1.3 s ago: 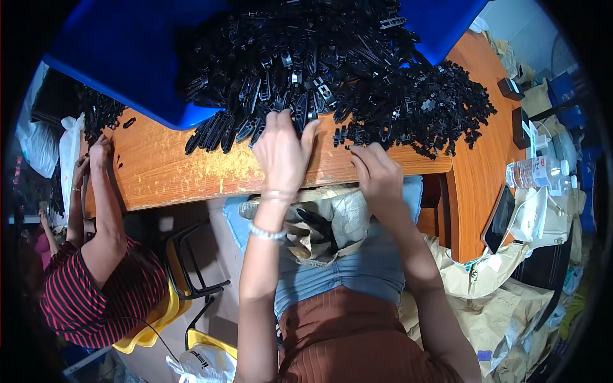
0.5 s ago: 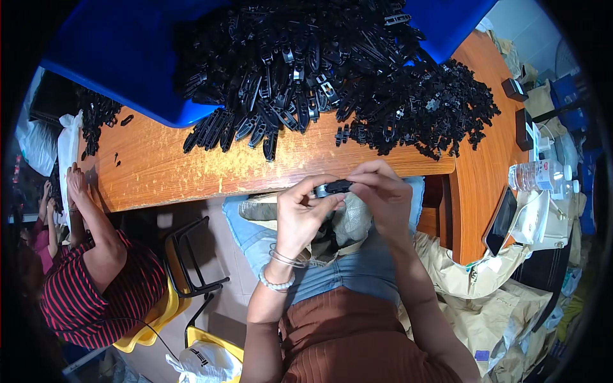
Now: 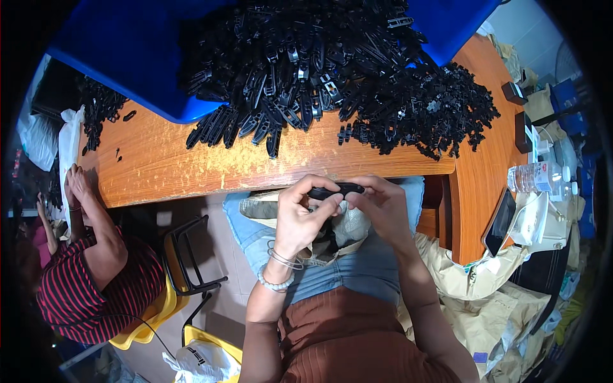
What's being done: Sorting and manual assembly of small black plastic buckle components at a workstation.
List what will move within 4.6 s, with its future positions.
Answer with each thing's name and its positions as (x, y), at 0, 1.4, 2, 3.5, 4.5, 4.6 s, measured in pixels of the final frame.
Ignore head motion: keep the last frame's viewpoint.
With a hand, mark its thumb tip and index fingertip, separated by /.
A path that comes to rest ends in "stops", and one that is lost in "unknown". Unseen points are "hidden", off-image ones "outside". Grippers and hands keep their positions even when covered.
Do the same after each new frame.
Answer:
black oblong buckle body: (273, 142) (313, 167) (326, 183) hidden hidden hidden
small black buckle insert: hidden (341, 160) (342, 179) hidden hidden hidden
left hand: (336, 198)/(334, 188) (309, 174)/(304, 161) (329, 189)/(326, 177) (318, 186)/(315, 166) (291, 107)/(284, 102) (296, 110)/(287, 105)
right hand: (349, 200)/(346, 181) (351, 157)/(345, 148) (347, 186)/(345, 172) (339, 173)/(333, 165) (358, 159)/(358, 152) (357, 140)/(358, 132)

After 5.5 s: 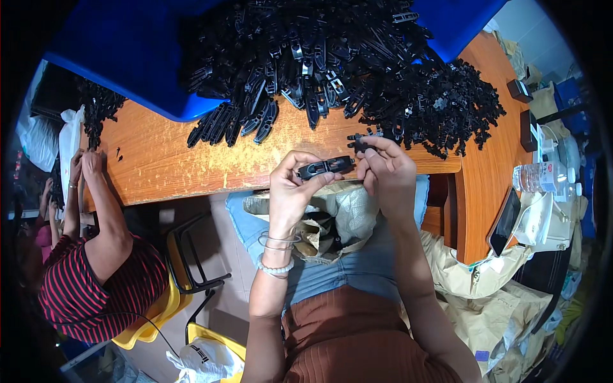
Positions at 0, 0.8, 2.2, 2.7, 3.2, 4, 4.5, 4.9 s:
black oblong buckle body: (326, 168) (332, 183) hidden hidden hidden hidden hidden hidden
black oblong buckle body: (266, 122) (266, 122) (269, 127) (329, 176) (325, 186) hidden hidden hidden
black oblong buckle body: hidden hidden hidden (258, 119) (258, 119) (266, 126) (305, 155) (328, 182)
small black buckle insert: (360, 146) (346, 181) hidden hidden hidden hidden hidden hidden
small black buckle insert: hidden hidden (360, 149) (355, 175) (339, 182) hidden hidden hidden
small black buckle insert: hidden hidden hidden (356, 144) (356, 144) (355, 140) (349, 162) (335, 165)
left hand: (328, 175)/(319, 164) (330, 191)/(328, 178) (269, 140)/(259, 130) (325, 190)/(322, 170) (329, 194)/(326, 180) (271, 131)/(262, 125) (291, 159)/(296, 151) (327, 189)/(323, 169)
right hand: (368, 152)/(361, 144) (348, 191)/(343, 176) (363, 153)/(363, 150) (364, 178)/(358, 167) (351, 188)/(347, 177) (356, 150)/(355, 142) (358, 159)/(349, 145) (356, 171)/(350, 160)

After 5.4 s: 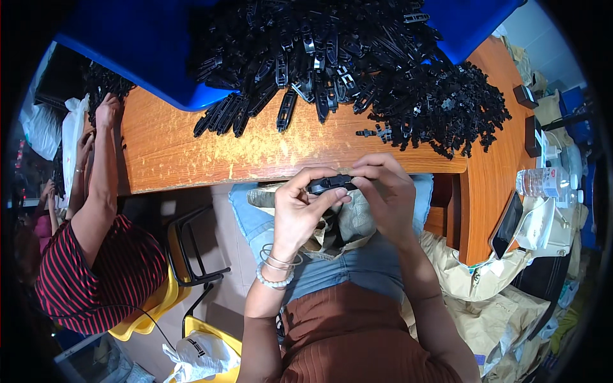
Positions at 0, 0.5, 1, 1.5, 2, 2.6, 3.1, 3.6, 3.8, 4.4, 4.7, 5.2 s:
black oblong buckle body: (286, 110) (286, 110) (290, 103) (325, 167) (349, 183) (345, 180) hidden hidden hidden hidden hidden hidden
black oblong buckle body: hidden hidden hidden hidden hidden hidden hidden (294, 140) (296, 140) (315, 156) (332, 173) (337, 177)
small black buckle insert: (367, 133) (367, 133) (360, 145) (353, 158) (349, 175) (357, 177) hidden hidden hidden hidden hidden hidden
small black buckle insert: hidden hidden hidden hidden hidden hidden hidden hidden hidden (354, 149) (343, 169) (352, 176)
left hand: (343, 190)/(336, 172) (340, 189)/(343, 184) (293, 123)/(292, 106) (332, 176)/(329, 159) (347, 191)/(339, 157) (349, 188)/(343, 174) (243, 125)/(234, 116) (283, 159)/(272, 150) (294, 151)/(282, 137) (311, 165)/(308, 152) (332, 182)/(328, 167) (336, 183)/(337, 174)
right hand: (358, 180)/(353, 174) (355, 193)/(353, 175) (367, 131)/(361, 125) (368, 156)/(363, 145) (366, 178)/(361, 168) (363, 185)/(362, 168) (378, 180)/(377, 172) (373, 137)/(370, 126) (374, 136)/(372, 127) (360, 142)/(350, 135) (355, 167)/(350, 159) (352, 185)/(350, 168)

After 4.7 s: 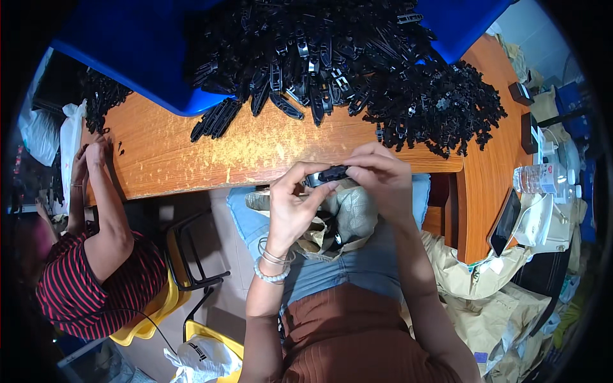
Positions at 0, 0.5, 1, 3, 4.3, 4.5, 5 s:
black oblong buckle body: hidden hidden (239, 121) (344, 187) hidden hidden hidden
black oblong buckle body: hidden hidden hidden (269, 133) (335, 174) (344, 185) (337, 187)
small black buckle insert: hidden hidden hidden (349, 127) (350, 160) (341, 173) (345, 183)
left hand: (328, 184)/(323, 170) (332, 185)/(333, 176) (246, 127)/(235, 110) (344, 189)/(346, 177) (333, 183)/(329, 156) (337, 185)/(328, 147) (344, 198)/(341, 175)
right hand: (350, 170)/(346, 161) (348, 188)/(346, 170) (385, 163)/(387, 157) (365, 191)/(360, 177) (365, 166)/(361, 156) (359, 172)/(353, 161) (360, 182)/(356, 174)

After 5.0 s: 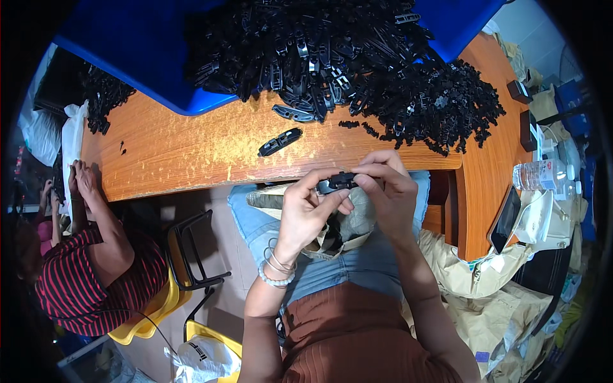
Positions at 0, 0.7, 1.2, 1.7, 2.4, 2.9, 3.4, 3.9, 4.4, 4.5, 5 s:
black oblong buckle body: (280, 142) (280, 142) (284, 140) (299, 153) (338, 177) (337, 181) hidden hidden hidden hidden hidden
black oblong buckle body: (293, 113) (293, 113) (293, 113) (293, 113) (293, 113) (293, 113) (297, 115) (324, 154) (337, 169) (341, 168) hidden
small black buckle insert: (349, 124) (349, 124) (349, 124) (345, 146) (346, 172) (353, 178) hidden hidden hidden hidden hidden
small black buckle insert: (371, 129) (371, 129) (371, 129) (371, 129) (371, 129) (371, 129) (372, 128) (354, 150) (349, 166) (355, 165) hidden
left hand: (343, 194)/(340, 172) (341, 190)/(338, 178) (286, 152)/(282, 141) (301, 160)/(296, 151) (346, 189)/(337, 156) (340, 190)/(343, 177) (290, 127)/(288, 110) (320, 159)/(318, 147) (341, 177)/(341, 161) (340, 178)/(341, 164) (307, 131)/(307, 120)
right hand: (359, 178)/(355, 171) (355, 190)/(354, 172) (359, 191)/(353, 184) (353, 139)/(345, 128) (360, 169)/(355, 160) (353, 192)/(351, 171) (373, 141)/(372, 132) (364, 150)/(357, 140) (362, 168)/(358, 155) (358, 176)/(355, 158) (357, 205)/(350, 194)

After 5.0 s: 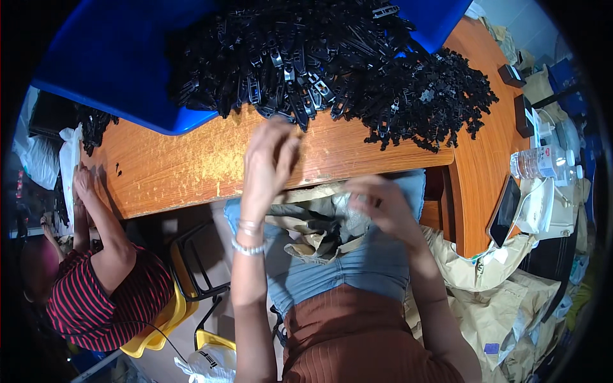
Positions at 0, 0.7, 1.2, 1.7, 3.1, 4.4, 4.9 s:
black oblong buckle body: hidden (292, 139) (313, 168) (322, 184) hidden hidden hidden
small black buckle insert: hidden hidden (356, 160) (334, 181) hidden hidden hidden
brown paper sack with woven lining: (320, 225) (320, 225) (320, 225) (320, 225) (307, 226) (312, 223) (326, 227)
left hand: (292, 140)/(291, 129) (288, 149)/(289, 132) (318, 177)/(312, 161) (329, 192)/(329, 174) (251, 254)/(255, 253) (276, 230)/(268, 222) (343, 156)/(342, 148)
right hand: (349, 210)/(341, 200) (374, 150)/(368, 137) (370, 161)/(364, 154) (352, 181)/(348, 177) (320, 228)/(316, 227) (307, 280)/(300, 250) (406, 138)/(410, 129)

